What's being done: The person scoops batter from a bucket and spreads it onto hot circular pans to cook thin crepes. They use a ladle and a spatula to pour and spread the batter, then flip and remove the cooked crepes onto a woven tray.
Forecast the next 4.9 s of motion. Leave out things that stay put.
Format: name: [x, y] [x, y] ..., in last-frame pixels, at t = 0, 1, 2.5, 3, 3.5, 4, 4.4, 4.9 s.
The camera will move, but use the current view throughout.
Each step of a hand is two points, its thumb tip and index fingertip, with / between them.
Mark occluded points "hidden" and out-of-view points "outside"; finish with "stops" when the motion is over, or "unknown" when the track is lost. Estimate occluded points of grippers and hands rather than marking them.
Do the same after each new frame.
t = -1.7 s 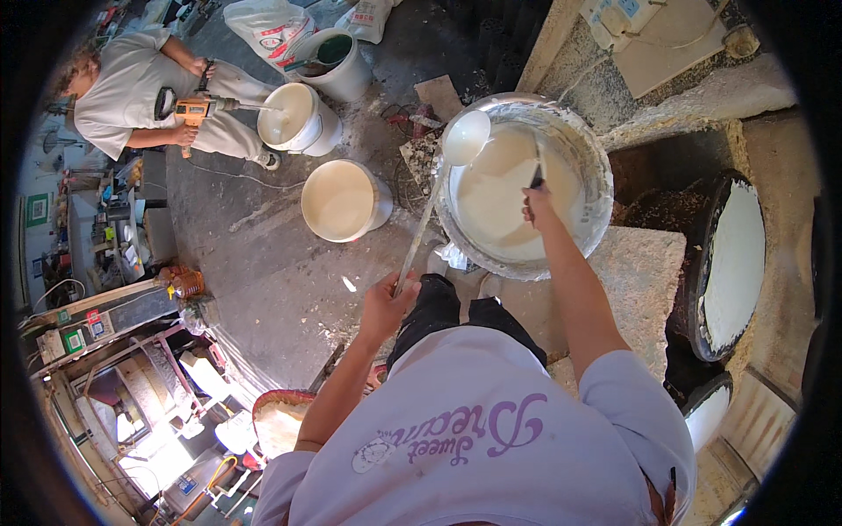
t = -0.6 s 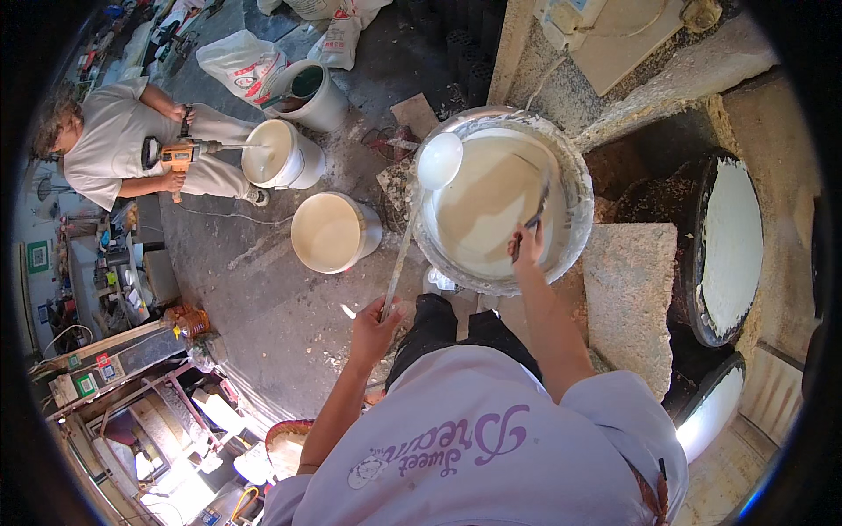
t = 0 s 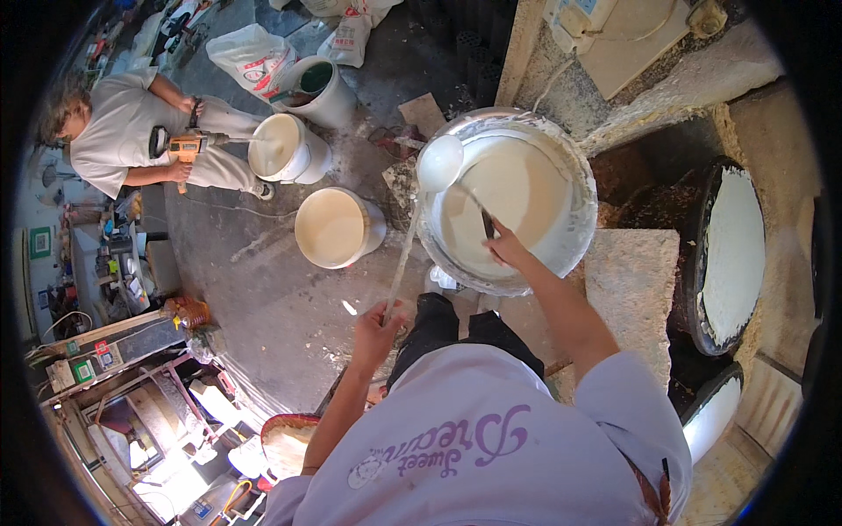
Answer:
long-handled metal ladle: [420, 205] [447, 199] hidden hidden hidden hidden hidden hidden
dark batter spatula: [483, 217] [518, 261] hidden hidden hidden hidden hidden hidden
blue scraper with metal edge: hidden hidden [383, 483] [377, 486] [467, 510] outside [484, 524] [480, 525]
left hand: [402, 312]/[399, 305] [400, 274]/[394, 269] unknown
right hand: [486, 244]/[490, 215] [526, 292]/[536, 261] [370, 466]/[383, 486] [365, 482]/[371, 488] [462, 513]/[453, 516] [476, 525]/outside [484, 518]/[479, 525] [473, 521]/outside

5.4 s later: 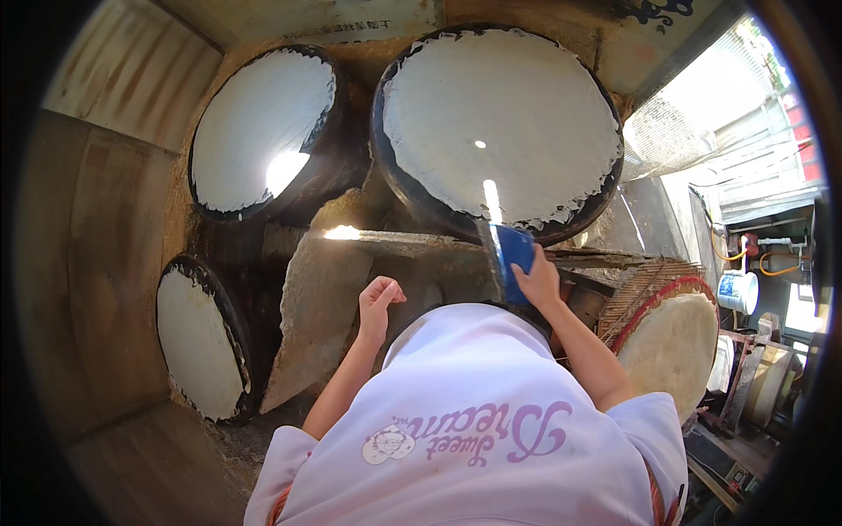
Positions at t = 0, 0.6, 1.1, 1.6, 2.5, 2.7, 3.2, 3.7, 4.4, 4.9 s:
blue scraper with metal edge: [510, 262] [609, 272] [620, 249] [596, 236] [601, 226] [603, 227] [416, 247] [267, 339] [254, 364] [229, 244]
left hand: [394, 283]/[398, 291] [403, 284]/[406, 294] [410, 284]/[414, 294] [422, 291]/[425, 301] [442, 327]/[447, 335] [412, 350]/[417, 355] [334, 416]/[339, 412] [236, 501]/[229, 504] outside outside
right hand: [516, 265]/[534, 245] [611, 268]/[633, 258] [623, 244]/[641, 240] [602, 231]/[611, 230] [604, 221]/[618, 224] [607, 218]/[622, 226] [426, 244]/[428, 225] [270, 338]/[264, 324] [256, 360]/[249, 349] [225, 240]/[226, 232]

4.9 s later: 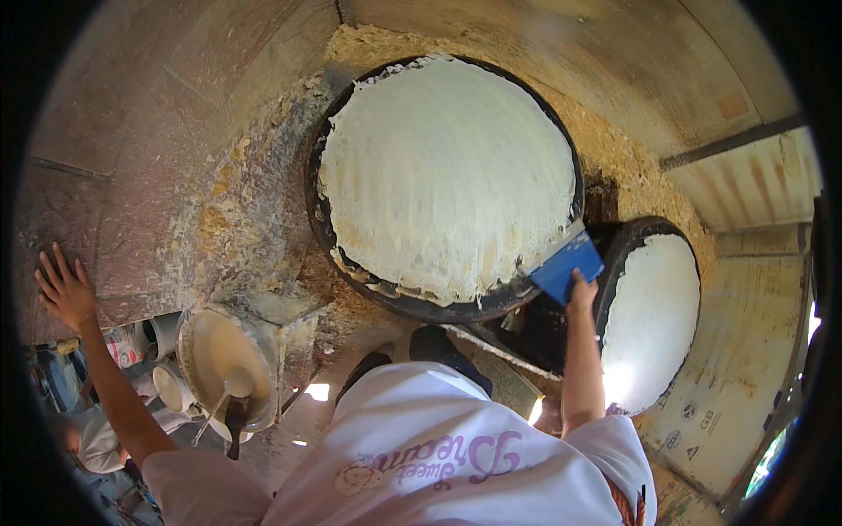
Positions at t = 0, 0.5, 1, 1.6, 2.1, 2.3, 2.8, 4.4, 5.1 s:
blue scraper with metal edge: [564, 264] [558, 108] [405, 57] [354, 287] [473, 332] [480, 301] [422, 287] hidden [445, 116]
large thin crepe: [446, 179] [446, 179] [446, 179] [446, 179] [446, 179] [446, 179] [452, 162] [446, 140] [514, 68]
left hand: [75, 270]/[57, 245] [74, 259]/[55, 241] [75, 263]/[53, 249] [76, 265]/[57, 249] [206, 286]/[184, 265] [395, 291]/[397, 264] [438, 247]/[435, 243] [452, 219]/[457, 217] [436, 88]/[429, 70]
right hand: [573, 269]/[578, 263] [564, 117]/[573, 118] [426, 57]/[424, 44] [344, 263]/[337, 259] [495, 353]/[478, 339] [495, 320]/[490, 299] [445, 306]/[435, 288] [427, 198]/[425, 188] [416, 120]/[418, 116]

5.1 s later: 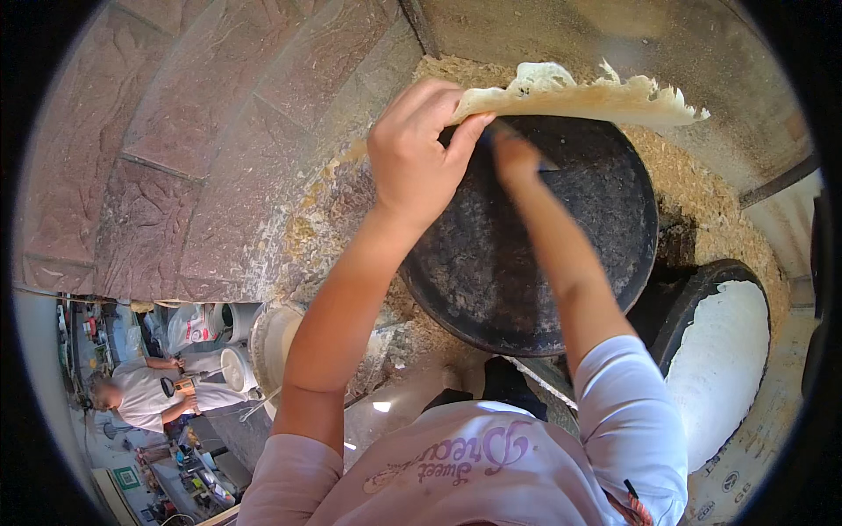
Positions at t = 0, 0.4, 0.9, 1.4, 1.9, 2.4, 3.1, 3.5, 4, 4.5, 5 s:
blue scraper with metal edge: [526, 149] [611, 284] [653, 284] [626, 334] [652, 289] [509, 108] [662, 248] [647, 418] [640, 381] [615, 388] [563, 367]
large thin crepe: [572, 100] [503, 169] [497, 175] [495, 186] [485, 252] [448, 278] [485, 282] [531, 289] [477, 184] [536, 225] [487, 257]
left hand: [481, 127]/[471, 112] [477, 247]/[481, 243] [482, 269]/[485, 266] [475, 279]/[476, 278] [441, 363]/[439, 366] [450, 383]/[445, 378] [449, 387]/[446, 388] [526, 369]/[526, 362] [330, 62]/[355, 60] [425, 254]/[422, 246] [368, 282]/[371, 280]
right hand: [498, 152]/[500, 148] [634, 305]/[627, 288] [647, 321]/[650, 304] [608, 353]/[623, 339] [650, 299]/[662, 307] [519, 114]/[538, 107] [663, 258]/[680, 263] [631, 428]/[641, 436] [638, 389]/[651, 389] [609, 402]/[610, 395] [551, 376]/[556, 365]

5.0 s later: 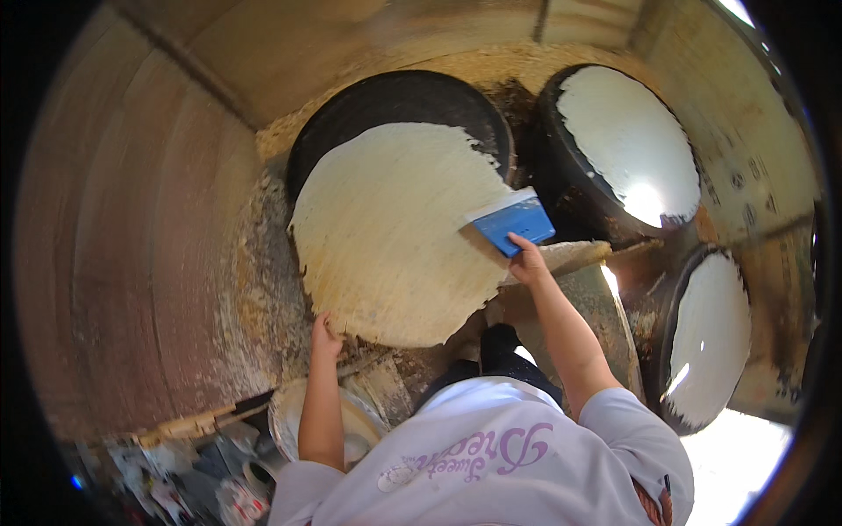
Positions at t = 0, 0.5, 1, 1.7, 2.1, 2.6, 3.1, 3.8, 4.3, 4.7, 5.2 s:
long-handled metal ladle: hidden hidden hidden hidden hidden hidden hidden [348, 451] [341, 464] [352, 470] [367, 435]
dark batter spatula: [367, 486] [367, 486] [367, 486] [367, 486] [367, 486] [367, 486] [367, 486] [367, 486] [368, 474] [375, 448] [370, 434]
blue scraper with metal edge: [510, 221] [594, 219] [665, 507] outside outside outside outside hidden hidden hidden hidden
large thin crepe: [399, 233] [476, 238] [665, 425] outside outside outside outside hidden hidden hidden hidden
left hand: [327, 309]/[329, 312] [387, 308]/[400, 305] [601, 376]/[602, 380] outside outside [638, 468]/[645, 468] [584, 382]/[594, 373] [348, 504]/[345, 505] [372, 513]/[367, 510] [356, 508]/[359, 505] [387, 480]/[395, 475]
right hand: [509, 233]/[506, 227] [592, 242]/[585, 237] [651, 517]/[654, 508] outside outside outside outside [449, 438]/[445, 431] [391, 475]/[397, 475] [412, 427]/[403, 421] [414, 416]/[402, 394]

